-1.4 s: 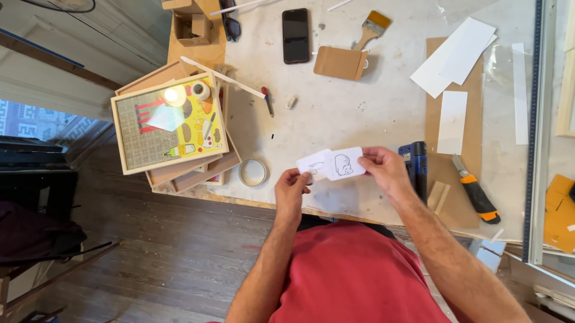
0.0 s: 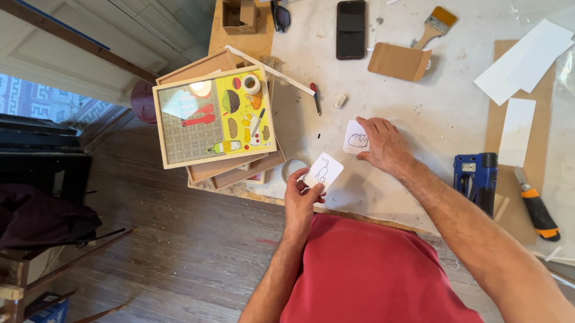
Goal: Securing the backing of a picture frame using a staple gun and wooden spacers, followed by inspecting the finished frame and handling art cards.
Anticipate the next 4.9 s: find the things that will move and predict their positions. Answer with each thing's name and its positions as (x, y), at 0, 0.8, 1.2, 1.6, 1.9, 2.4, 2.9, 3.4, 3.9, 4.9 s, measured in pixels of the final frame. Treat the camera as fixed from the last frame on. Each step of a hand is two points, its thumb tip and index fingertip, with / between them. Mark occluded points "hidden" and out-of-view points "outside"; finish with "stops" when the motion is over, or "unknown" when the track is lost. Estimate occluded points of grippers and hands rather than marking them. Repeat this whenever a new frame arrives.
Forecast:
white card with curled-up cat drawing: (358, 139) (357, 138) (357, 141) (388, 143) stops
white card with stretching cat drawing: (323, 172) (328, 175) (331, 177) (334, 183) (340, 182) (359, 179) (379, 182) stops
left hand: (321, 187)/(307, 170) (327, 187)/(313, 172) (328, 189)/(314, 174) (324, 189)/(317, 182) (331, 189)/(322, 180) (344, 177)/(347, 178) (341, 170)/(338, 171) (341, 176)/(335, 174) (341, 175)/(335, 167) (337, 193)/(330, 176)
right hand: (360, 157)/(360, 121) (359, 153)/(361, 117) (362, 137)/(357, 123) (396, 133)/(393, 126) (393, 135)/(399, 124) (367, 177)/(373, 164) (394, 181)/(398, 172) (393, 179)/(397, 170) (392, 178)/(398, 170) (385, 197)/(395, 178)

